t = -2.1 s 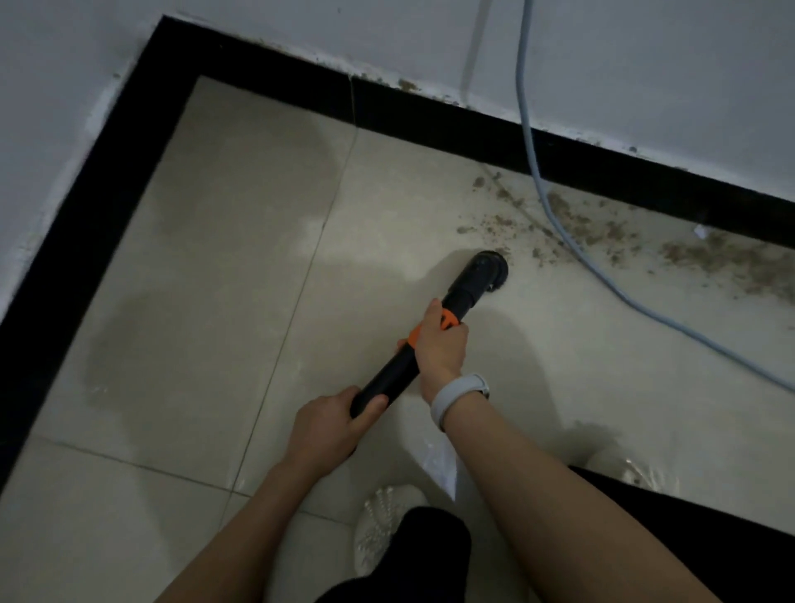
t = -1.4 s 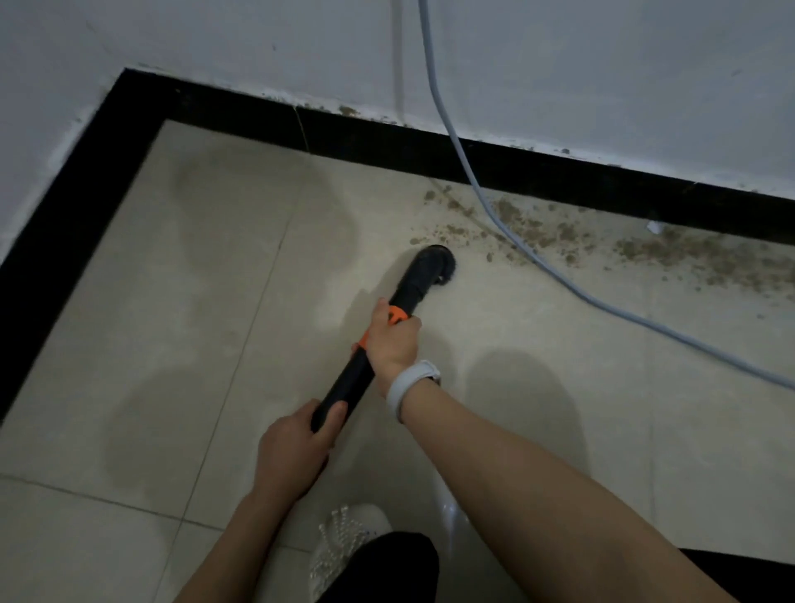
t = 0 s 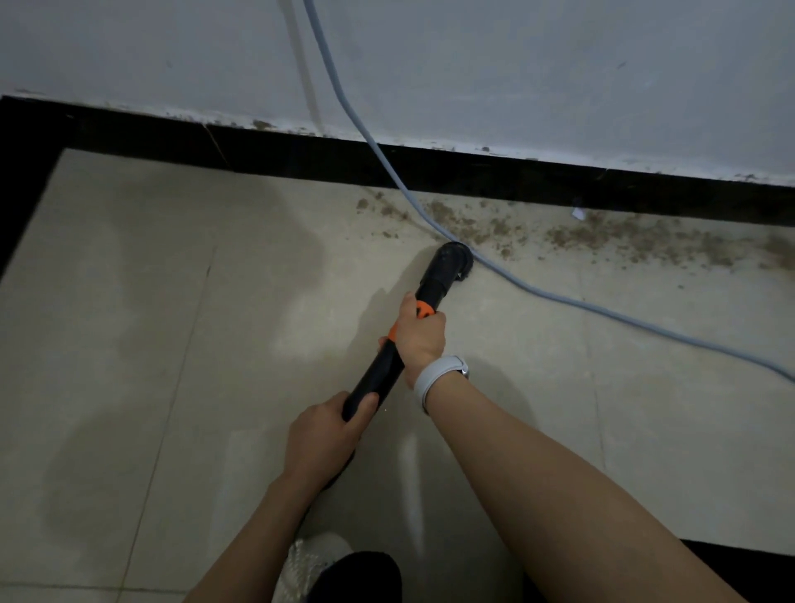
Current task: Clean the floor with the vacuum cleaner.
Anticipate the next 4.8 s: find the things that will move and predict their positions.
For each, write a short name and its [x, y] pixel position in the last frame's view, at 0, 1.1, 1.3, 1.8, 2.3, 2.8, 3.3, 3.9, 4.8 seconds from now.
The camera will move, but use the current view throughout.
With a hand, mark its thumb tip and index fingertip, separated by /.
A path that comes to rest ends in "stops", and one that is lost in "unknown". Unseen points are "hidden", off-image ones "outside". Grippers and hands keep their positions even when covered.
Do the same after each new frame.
black and orange vacuum wand with hose: [404, 326] [311, 304] [330, 302] [376, 300] [327, 314] [315, 272] [351, 265] [368, 277] [408, 288]
left hand: [370, 397]/[355, 419] [287, 375]/[290, 415] [304, 370]/[304, 407] [353, 360]/[343, 394] [301, 384]/[301, 424] [294, 333]/[297, 372] [324, 320]/[321, 354] [341, 334]/[332, 367] [371, 363]/[351, 379]
right hand: [407, 294]/[411, 314] [293, 269]/[313, 291] [320, 269]/[335, 288] [375, 265]/[384, 287] [320, 284]/[333, 302] [302, 236]/[322, 258] [348, 232]/[359, 254] [367, 243]/[374, 264] [416, 257]/[417, 275]

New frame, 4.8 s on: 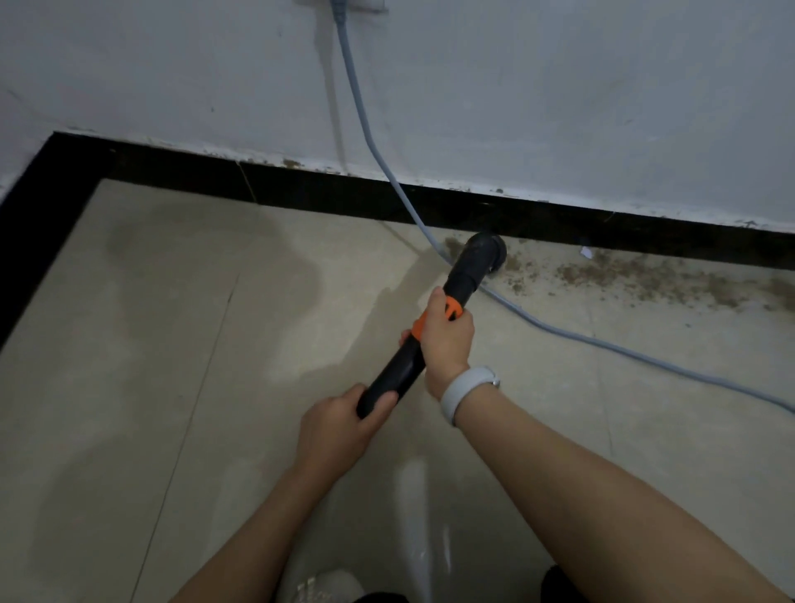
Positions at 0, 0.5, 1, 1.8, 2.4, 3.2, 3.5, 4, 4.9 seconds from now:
black and orange vacuum wand with hose: [427, 321] [365, 317] [377, 331] [444, 344] [471, 337] [394, 335] [349, 364] [356, 345] [444, 327]
left hand: [392, 394]/[369, 410] [333, 388]/[320, 418] [347, 392]/[337, 430] [409, 398]/[396, 426] [435, 386]/[408, 411] [368, 407]/[353, 433] [314, 446]/[302, 470] [333, 410]/[319, 453] [417, 378]/[397, 405]
right hand: [435, 291]/[435, 308] [359, 286]/[369, 306] [372, 299]/[380, 318] [451, 316]/[453, 335] [475, 309]/[475, 325] [389, 305]/[395, 322] [346, 334]/[352, 350] [344, 308]/[356, 330] [443, 290]/[443, 315]

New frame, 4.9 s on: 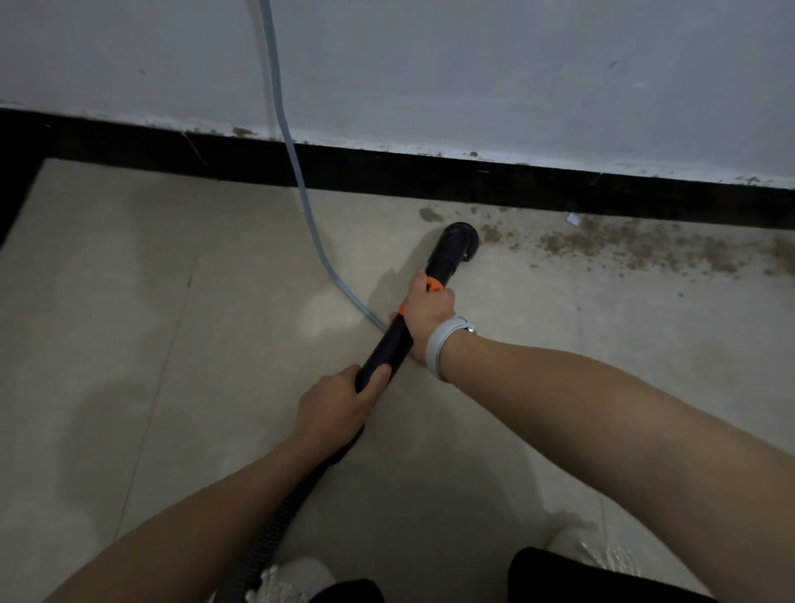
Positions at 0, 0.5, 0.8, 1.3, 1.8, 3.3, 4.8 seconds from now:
black and orange vacuum wand with hose: [414, 306] [445, 305] [385, 275] [355, 272] [391, 269] [491, 265] [409, 275]
left hand: [383, 361]/[365, 389] [412, 360]/[387, 390] [361, 333]/[347, 378] [333, 324]/[336, 377] [371, 319]/[367, 368] [473, 310]/[443, 345] [390, 331]/[366, 360]
right hand: [413, 266]/[416, 293] [449, 279]/[447, 300] [376, 241]/[385, 266] [340, 238]/[356, 261] [378, 234]/[391, 257] [491, 234]/[487, 257] [406, 247]/[407, 264]

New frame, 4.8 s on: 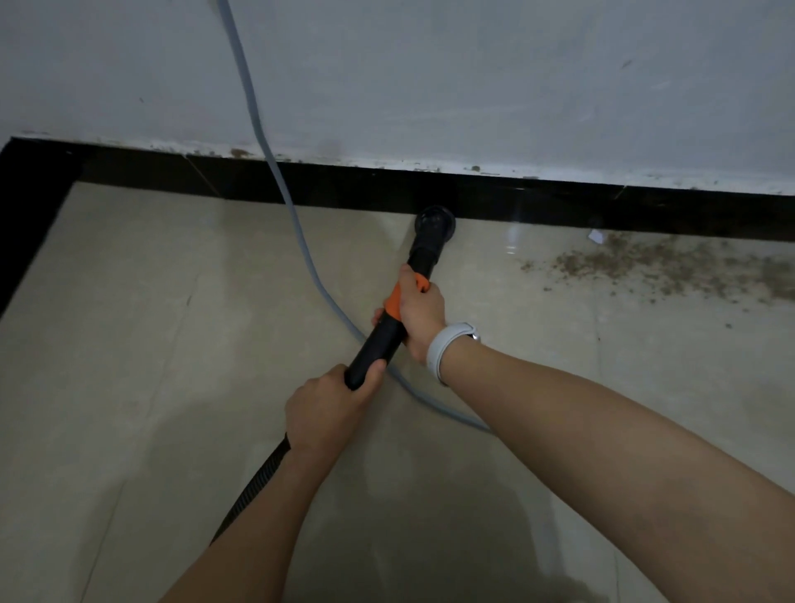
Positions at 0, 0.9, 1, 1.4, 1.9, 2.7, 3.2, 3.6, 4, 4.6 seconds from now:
black and orange vacuum wand with hose: [400, 300] [464, 354] [478, 370] [484, 346] [469, 300] [496, 293] [523, 295] [540, 301] [535, 337] [520, 326]
left hand: [376, 360]/[351, 390] [416, 397]/[392, 442] [424, 409]/[398, 453] [447, 390]/[413, 427] [432, 345]/[404, 381] [467, 344]/[430, 372] [492, 342]/[450, 362] [505, 344]/[461, 371] [492, 378]/[456, 397] [481, 372]/[439, 392]
right hand: [397, 270]/[399, 287] [476, 322]/[475, 346] [491, 338]/[490, 362] [496, 308]/[488, 341] [475, 265]/[468, 289] [501, 262]/[491, 281] [525, 268]/[516, 283] [544, 273]/[533, 290] [549, 309]/[535, 326] [534, 298]/[521, 316]

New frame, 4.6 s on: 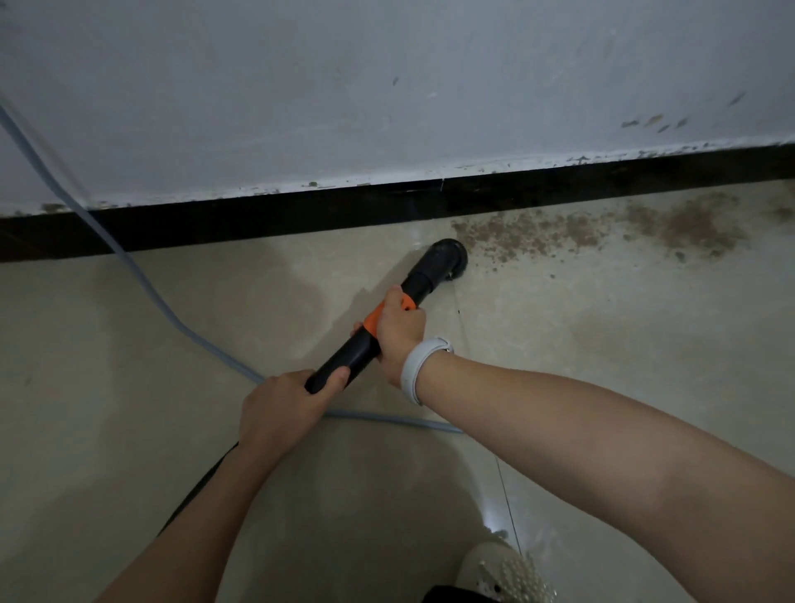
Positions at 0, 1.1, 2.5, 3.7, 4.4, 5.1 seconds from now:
black and orange vacuum wand with hose: [381, 317] [378, 354] [407, 343] [589, 355] [491, 316] [437, 315]
left hand: [348, 368]/[322, 397] [326, 387]/[294, 412] [364, 377]/[328, 412] [562, 389]/[518, 406] [475, 357]/[441, 395] [429, 367]/[418, 412]
right hand: [389, 289]/[387, 308] [394, 325]/[381, 344] [418, 307]/[403, 332] [589, 325]/[571, 346] [478, 288]/[485, 307] [415, 289]/[419, 304]

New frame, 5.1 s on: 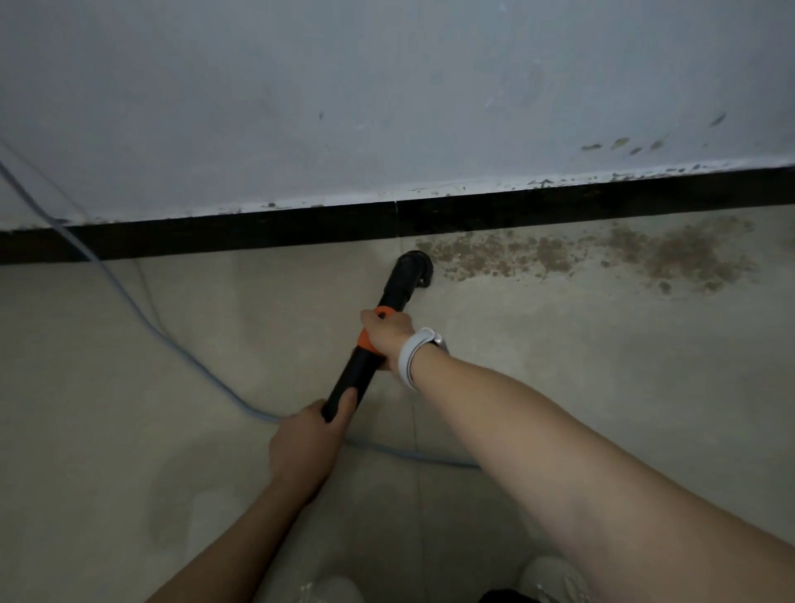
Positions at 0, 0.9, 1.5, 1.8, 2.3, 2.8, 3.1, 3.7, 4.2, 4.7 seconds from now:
black and orange vacuum wand with hose: [371, 336] [394, 366] [356, 389] [396, 412] [378, 322] [408, 309] [440, 309] [454, 338] [420, 335] [425, 364]
left hand: [347, 387]/[338, 428] [366, 425]/[345, 447] [330, 449]/[301, 481] [358, 486]/[335, 499] [361, 366]/[349, 392] [399, 348]/[389, 379] [432, 347]/[417, 374] [437, 382]/[417, 405] [404, 380]/[388, 408] [405, 415]/[377, 442]
right hand: [351, 309]/[367, 322] [377, 339]/[391, 355] [344, 359]/[357, 373] [382, 383]/[396, 397] [369, 300]/[379, 309] [398, 285]/[408, 296] [432, 282]/[440, 297] [453, 309]/[456, 324] [416, 308]/[425, 322] [426, 335]/[432, 352]

